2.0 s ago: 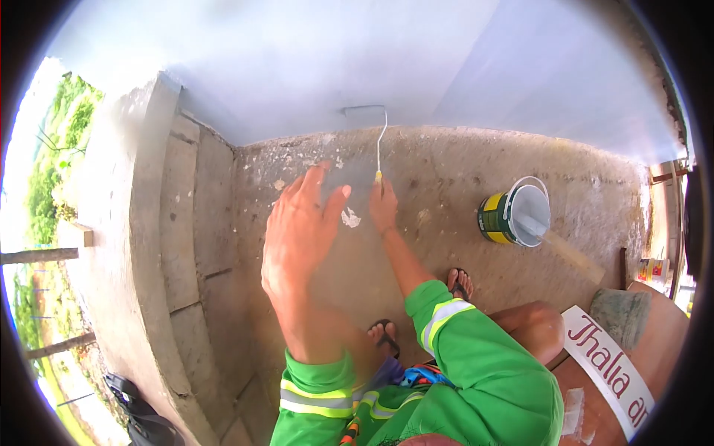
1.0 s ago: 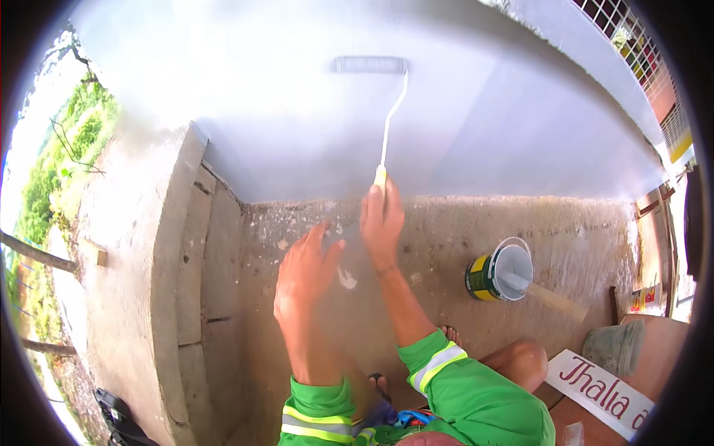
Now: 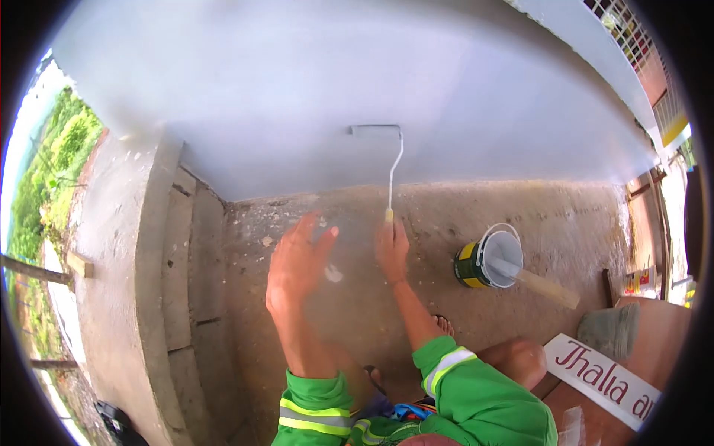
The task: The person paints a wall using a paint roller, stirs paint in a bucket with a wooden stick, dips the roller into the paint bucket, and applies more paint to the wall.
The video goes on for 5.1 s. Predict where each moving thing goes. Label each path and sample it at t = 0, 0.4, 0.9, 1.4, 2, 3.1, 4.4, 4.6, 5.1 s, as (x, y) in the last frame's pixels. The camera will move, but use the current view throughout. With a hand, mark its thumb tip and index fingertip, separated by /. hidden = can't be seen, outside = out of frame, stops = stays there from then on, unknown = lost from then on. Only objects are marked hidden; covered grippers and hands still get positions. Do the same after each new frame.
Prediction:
small paint roller with yellow handle: (393, 169) (339, 69) (326, 182) (227, 168) (220, 172) (248, 223) (247, 206) (248, 205) (234, 197)
left hand: (330, 229)/(313, 212) (227, 218)/(234, 220) (98, 238)/(106, 233) (128, 220)/(114, 212) (136, 216)/(118, 209) (140, 217)/(121, 211) (141, 213)/(117, 210) (147, 217)/(121, 205) (149, 216)/(120, 204)
right hand: (388, 226)/(388, 218) (327, 144)/(327, 128) (322, 238)/(324, 233) (229, 221)/(235, 208) (217, 223)/(223, 211) (241, 253)/(248, 246) (275, 226)/(273, 215) (278, 224)/(275, 213) (263, 213)/(262, 202)

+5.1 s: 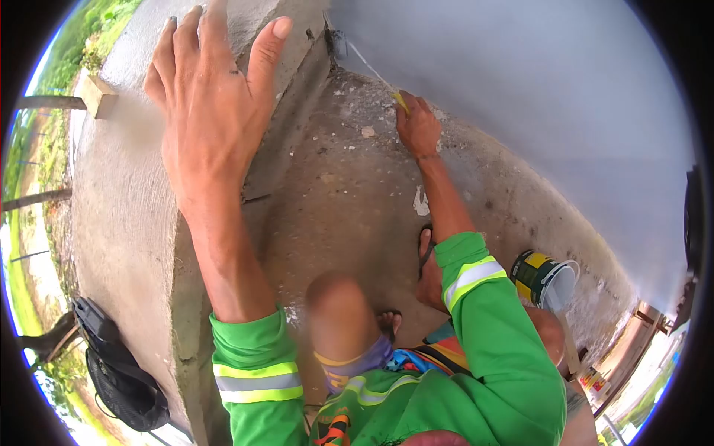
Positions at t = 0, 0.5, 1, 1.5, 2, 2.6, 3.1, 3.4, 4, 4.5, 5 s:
small paint roller with yellow handle: (371, 69) (372, 52) (393, 41) (420, 28) (433, 27) (377, 112) (415, 89) (458, 24) (419, 131) (524, 45) (486, 124)
right hand: (400, 107)/(404, 94) (407, 89)/(410, 75) (432, 84)/(434, 71) (463, 84)/(463, 73) (420, 104)/(424, 95) (358, 144)/(361, 144) (381, 135)/(376, 139) (416, 84)/(412, 79) (397, 161)/(396, 162) (475, 110)/(461, 104) (460, 165)/(447, 173)

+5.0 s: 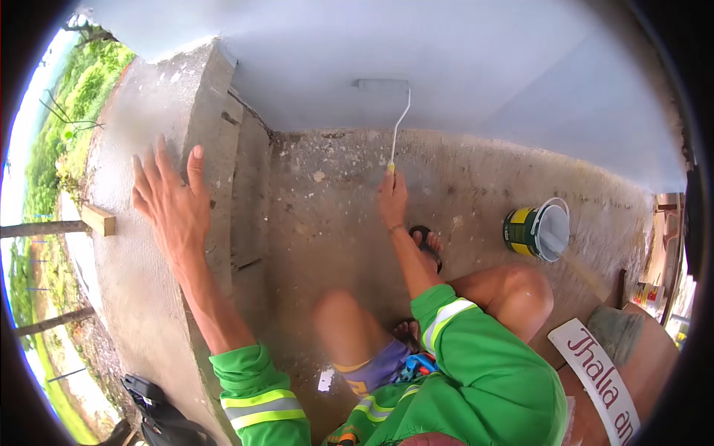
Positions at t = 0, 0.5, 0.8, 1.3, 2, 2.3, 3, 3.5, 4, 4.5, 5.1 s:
small paint roller with yellow handle: (397, 125) (425, 144) (457, 28) (401, 54) (358, 46) outside (285, 56) (242, 13) (463, 61) (615, 198) (648, 266)
left hand: (199, 150)/(156, 140) (198, 153)/(159, 140) (194, 154)/(151, 142) (193, 153)/(151, 143) (192, 153)/(150, 145) (190, 151)/(149, 145) (193, 153)/(151, 144) (192, 153)/(150, 144) (209, 181)/(151, 145) (208, 196)/(150, 145) (478, 160)/(461, 142)
right hand: (390, 170)/(385, 182) (408, 196)/(407, 199) (438, 104)/(431, 101) (380, 123)/(380, 120) (344, 115)/(346, 108) (285, 28)/(286, 25) (290, 121)/(298, 102) (248, 86)/(256, 82) (459, 167)/(472, 163) (619, 269)/(629, 262) (623, 288)/(622, 290)

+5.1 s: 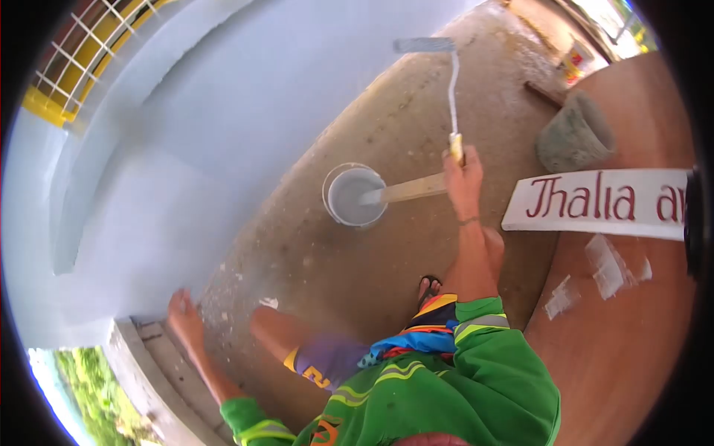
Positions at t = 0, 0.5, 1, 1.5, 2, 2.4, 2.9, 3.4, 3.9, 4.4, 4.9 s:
small paint roller with yellow handle: (452, 91) (492, 87) (502, 93) (561, 130) (585, 161) (579, 174) (591, 164) (550, 136) (479, 116) (465, 112) (461, 122)
green and yellow paint bucket: (357, 196) (357, 196) (358, 197) (408, 152) (444, 122) stops
wooden stirring stick: (406, 191) (406, 191) (402, 193) (449, 142) (473, 132) (470, 132) (486, 111) (473, 87) stops
left hand: (186, 293)/(180, 290) (333, 172)/(319, 165) (369, 184)/(359, 190) (414, 121)/(405, 127) (456, 102)/(447, 100) (431, 92)/(428, 82) (508, 121)/(504, 106) (464, 65)/(439, 45) (445, 94)/(425, 81) (415, 114)/(399, 94) (415, 124)/(397, 103)
right hand: (447, 153)/(453, 154) (473, 124)/(473, 127) (487, 127)/(488, 130) (537, 154)/(537, 155) (556, 182)/(556, 183) (558, 200)/(559, 201) (569, 187)/(569, 184) (558, 177)/(561, 170) (497, 130)/(498, 131) (484, 116)/(484, 118) (481, 121)/(480, 122)

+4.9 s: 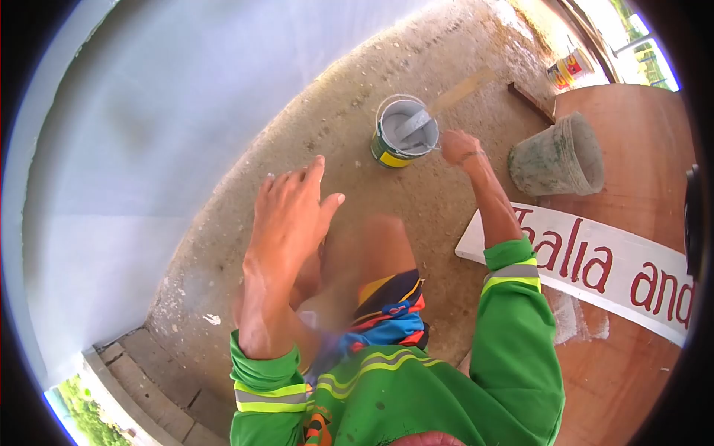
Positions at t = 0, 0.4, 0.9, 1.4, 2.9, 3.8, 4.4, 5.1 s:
small paint roller with yellow handle: (422, 145) (426, 147) (445, 139) (432, 154) (127, 151) (186, 156) (171, 158) (109, 150)
left hand: (337, 197)/(317, 158) (334, 197)/(311, 160) (333, 197)/(309, 162) (337, 192)/(312, 158) (207, 327)/(178, 297) (33, 312)/(29, 300) unknown
right hand: (447, 147)/(446, 147) (451, 145)/(449, 143) (474, 155)/(472, 150) (450, 203)/(454, 188) (175, 212)/(167, 188) (217, 204)/(218, 190) (208, 204)/(206, 189) (138, 190)/(136, 171)

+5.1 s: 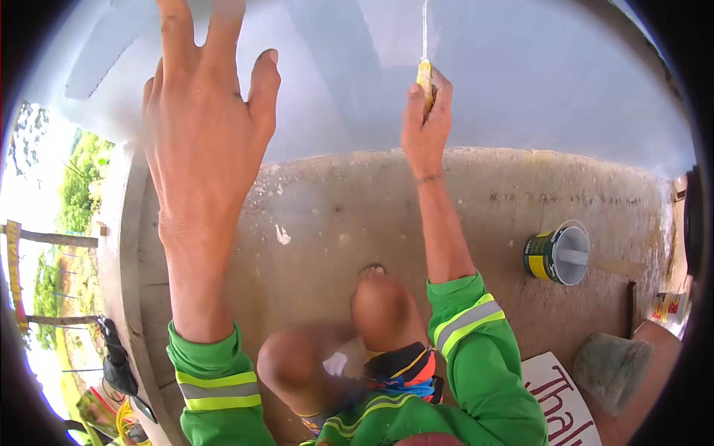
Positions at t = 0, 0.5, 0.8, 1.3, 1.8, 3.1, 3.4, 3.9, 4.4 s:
small paint roller with yellow handle: (425, 28) (419, 147) (416, 163) (415, 173) (421, 145) (390, 108) (393, 159) (393, 171) (383, 79)
left hand: (259, 54)/outside (260, 52)/(196, 6) (191, 79)/(172, 50) (187, 82)/(187, 37) (203, 64)/(185, 27) (206, 54)/(181, 6) (202, 72)/(174, 15) (201, 78)/(185, 29) (178, 83)/(183, 22)
right hand: (415, 87)/(423, 71) (412, 195)/(418, 187) (411, 203)/(418, 200) (410, 205)/(418, 203) (415, 194)/(422, 189) (383, 169)/(390, 157) (387, 203)/(395, 196) (387, 202)/(395, 202) (371, 154)/(379, 143)

